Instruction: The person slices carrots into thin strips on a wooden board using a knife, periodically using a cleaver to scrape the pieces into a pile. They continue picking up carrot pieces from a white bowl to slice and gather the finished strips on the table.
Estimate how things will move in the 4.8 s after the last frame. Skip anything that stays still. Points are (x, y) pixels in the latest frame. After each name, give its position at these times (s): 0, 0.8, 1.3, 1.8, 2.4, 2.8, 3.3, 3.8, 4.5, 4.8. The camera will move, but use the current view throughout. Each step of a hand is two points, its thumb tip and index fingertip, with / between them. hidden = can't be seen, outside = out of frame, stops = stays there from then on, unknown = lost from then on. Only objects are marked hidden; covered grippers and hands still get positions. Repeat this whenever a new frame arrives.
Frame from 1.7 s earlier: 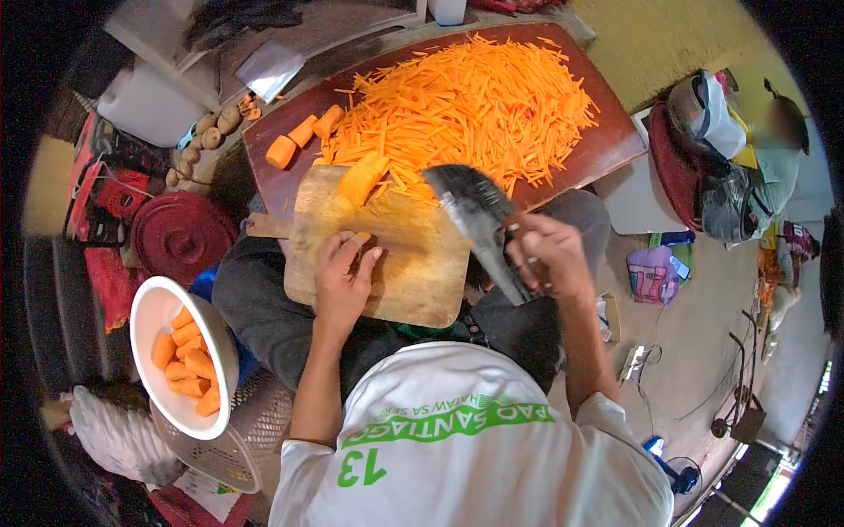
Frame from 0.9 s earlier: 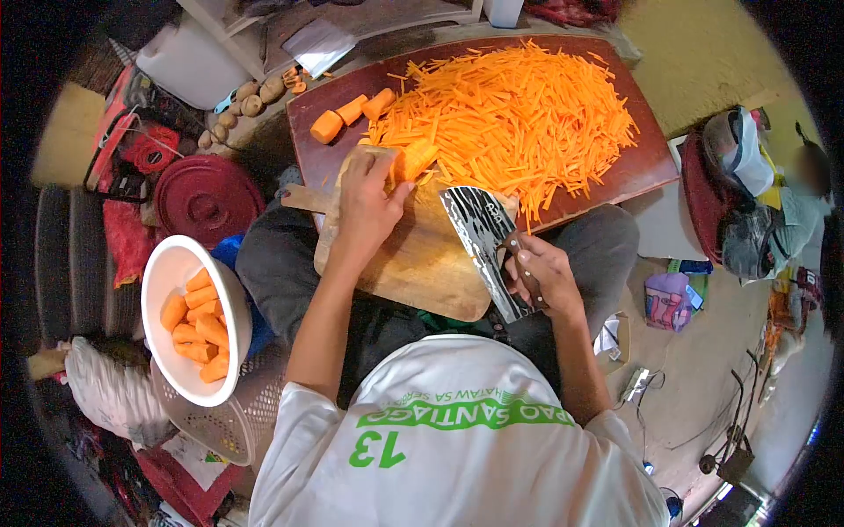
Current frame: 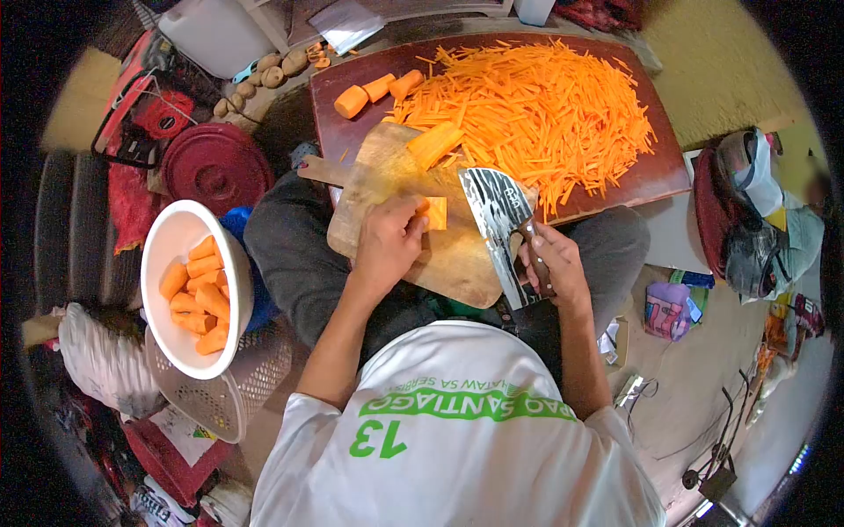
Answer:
patterned cleaver with wooden handle: (505, 231) (494, 235) (489, 237) (466, 230) (466, 230) (461, 240) (461, 246) (461, 254) stops
small carrot piece: hidden (426, 214) (410, 195) (406, 202) stops
stack of carrot slices: (434, 213) (443, 223) (447, 223) (449, 229) (448, 228) (439, 230) hidden hidden hidden hidden
left hand: (428, 221)/(424, 204) (415, 227)/(414, 220) (435, 239)/(441, 216) (444, 250)/(443, 226) (436, 261)/(448, 225) (437, 260)/(446, 228) (435, 258)/(445, 227) (431, 263)/(441, 229) (428, 263)/(437, 237) (426, 263)/(436, 239)
right hand: (533, 236)/(519, 226) (516, 254)/(508, 233) (512, 261)/(504, 240) (491, 269)/(485, 239) (490, 270)/(488, 245) (481, 286)/(480, 253) (482, 293)/(484, 259) (480, 297)/(480, 263) stops

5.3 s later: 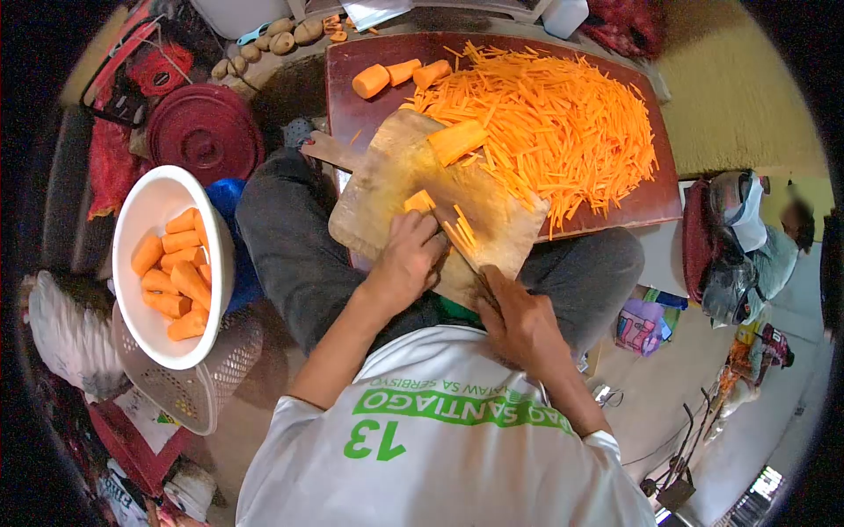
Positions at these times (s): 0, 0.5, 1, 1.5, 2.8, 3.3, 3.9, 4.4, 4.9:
patterned cleaver with wooden handle: (466, 254) (460, 253) (469, 264) (474, 274) (471, 264) (476, 257) (526, 207) (493, 234) (482, 245)
small carrot piece: (418, 202) (418, 202) (422, 211) (426, 215) (405, 204) (405, 204) (411, 203) (438, 207) (448, 221)
bunch of thin carrot strips: (463, 232) (463, 232) (463, 232) (463, 232) (463, 232) (465, 221) (525, 190) hidden hidden
left hand: (434, 265)/(447, 243) (431, 259)/(441, 240) (429, 259)/(437, 242) (429, 258)/(438, 240) (430, 256)/(432, 246) (442, 247)/(440, 238) (418, 225)/(415, 208) (435, 233)/(436, 217) (443, 245)/(448, 227)
right hand: (480, 302)/(484, 268) (480, 298)/(482, 266) (489, 308)/(491, 277) (491, 310)/(491, 286) (482, 302)/(485, 278) (492, 301)/(493, 274) (537, 237)/(541, 210) (511, 275)/(508, 246) (503, 285)/(500, 255)

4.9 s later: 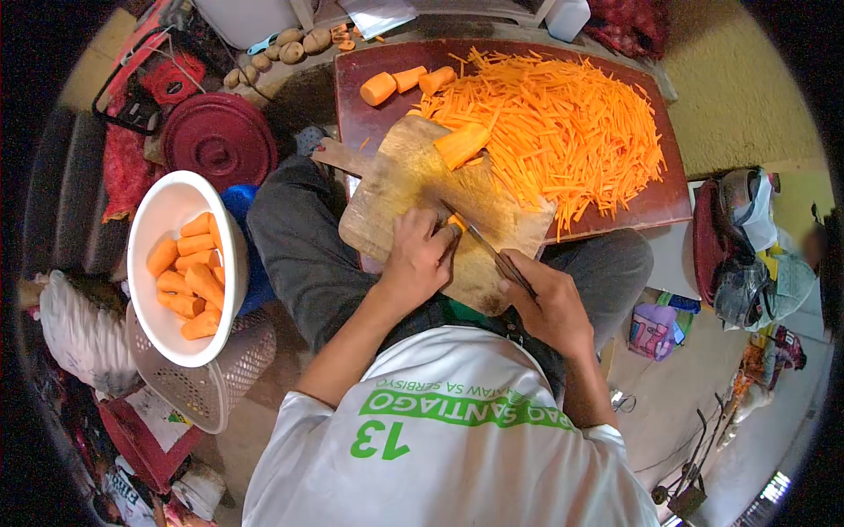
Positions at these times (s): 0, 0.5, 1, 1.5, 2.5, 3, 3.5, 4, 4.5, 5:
patterned cleaver with wooden handle: (487, 246) (485, 258) (475, 253) (467, 250) (466, 258) (461, 254) (464, 261) (462, 255) (473, 262) (539, 217)
bunch of thin carrot strips: hidden hidden (457, 225) (457, 225) (457, 225) (457, 225) (457, 225) (457, 225) (460, 224) (546, 205)
left hand: (449, 247)/(455, 229) (449, 257)/(458, 230) (447, 254)/(456, 233) (440, 258)/(450, 233) (434, 259)/(440, 237) (431, 258)/(433, 237) (430, 253)/(435, 236) (434, 256)/(432, 241) (427, 231)/(424, 229) (436, 232)/(432, 230)
right hand: (508, 286)/(505, 256) (501, 304)/(504, 269) (491, 295)/(492, 263) (485, 290)/(485, 258) (482, 297)/(484, 266) (476, 290)/(480, 264) (479, 303)/(483, 281) (482, 296)/(483, 277) (497, 300)/(494, 283) (552, 252)/(554, 228)

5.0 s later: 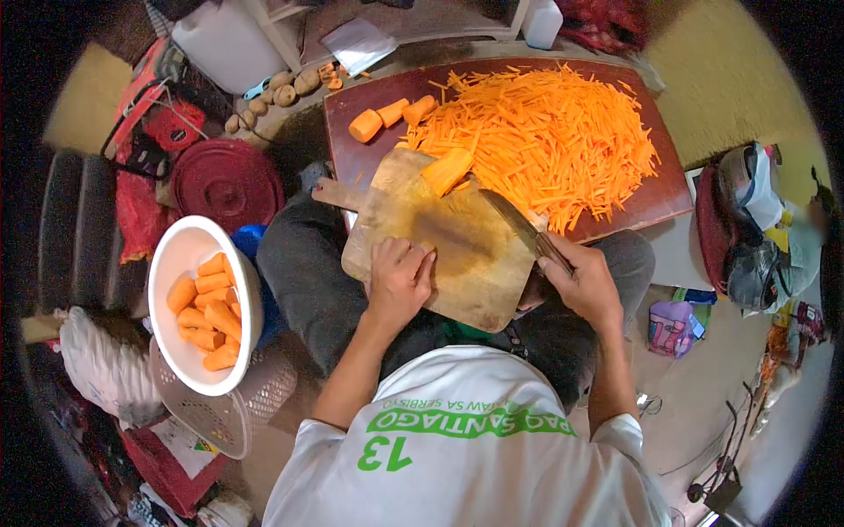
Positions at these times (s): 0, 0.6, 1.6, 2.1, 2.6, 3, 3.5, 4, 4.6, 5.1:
patterned cleaver with wooden handle: (526, 232) (546, 199) (564, 219) (550, 217) (529, 210) (525, 214) (494, 255) (477, 270) (470, 266) (468, 259)
stack of carrot slices: (442, 175) hidden hidden (451, 153) (441, 171) (428, 175) (448, 247) (456, 266) (453, 267) hidden
left hand: (430, 257)/(426, 256) (513, 182)/(513, 153) (517, 174)/(518, 144) (472, 156)/(465, 135) (455, 181)/(446, 156) (446, 181)/(431, 161) (455, 274)/(449, 247) (458, 274)/(456, 257) (451, 284)/(463, 256) (450, 288)/(461, 256)
right hand: (543, 265)/(543, 240) (558, 243)/(550, 210) (562, 257)/(561, 227) (560, 259)/(556, 228) (549, 252)/(553, 218) (542, 250)/(548, 221) (518, 294)/(517, 259) (505, 317)/(501, 278) (492, 313)/(490, 272) (497, 301)/(491, 264)

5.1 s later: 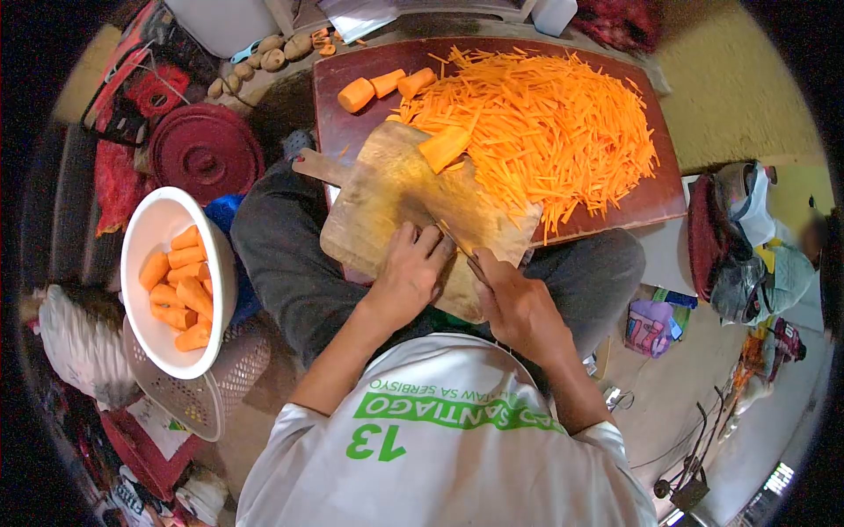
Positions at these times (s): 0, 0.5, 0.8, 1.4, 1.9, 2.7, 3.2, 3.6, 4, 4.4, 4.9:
patterned cleaver with wooden handle: (458, 246) (455, 249) (458, 258) (461, 262) (457, 262) (455, 265) (440, 254) (434, 248) (435, 247) (437, 256) (434, 256)
left hand: (435, 275)/(450, 242) (435, 274)/(450, 239) (433, 271)/(450, 242) (430, 276)/(445, 244) (427, 278)/(442, 245) (425, 277)/(438, 248) (423, 274)/(436, 249) (422, 275)/(435, 252) stops
right hand: (484, 293)/(482, 254) (480, 292)/(477, 252) (477, 301)/(476, 261) (480, 304)/(478, 267) (474, 305)/(474, 271) (471, 307)/(471, 267) (460, 295)/(458, 259) (458, 293)/(454, 254) (455, 293)/(456, 255) (456, 299)/(457, 262) (452, 293)/(452, 257)

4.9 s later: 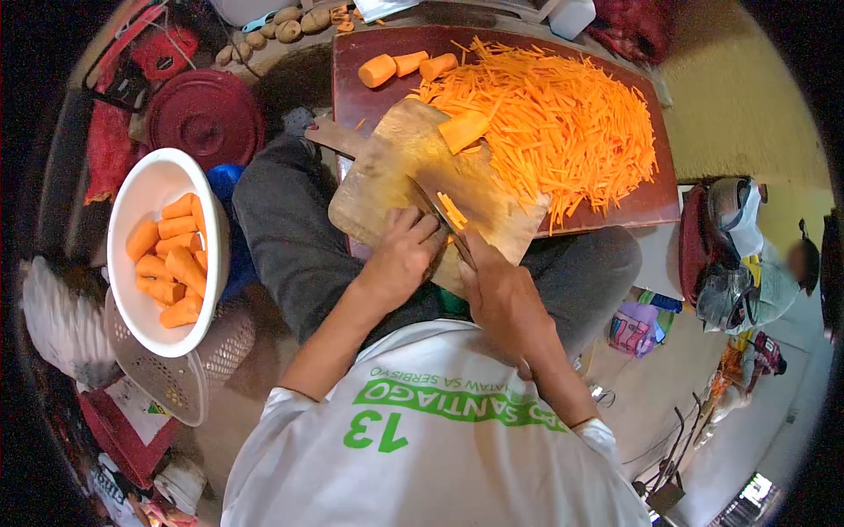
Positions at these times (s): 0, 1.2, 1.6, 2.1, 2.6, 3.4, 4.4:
patterned cleaver with wooden handle: (452, 235) (446, 228) (448, 230) (456, 239) (453, 235) (459, 253) (605, 152)
bunch of thin carrot strips: (452, 211) (452, 211) (452, 211) (452, 211) (452, 211) (452, 211) (582, 127)
left hand: (438, 252)/(443, 234) (437, 254)/(438, 236) (435, 256)/(439, 235) (436, 256)/(437, 234) (434, 258)/(436, 236) (415, 220)/(411, 218) (434, 224)/(434, 218)
right hand: (467, 273)/(470, 237) (468, 275)/(470, 238) (467, 275)/(467, 239) (474, 283)/(472, 251) (471, 280)/(471, 248) (479, 286)/(478, 261) (616, 195)/(619, 171)

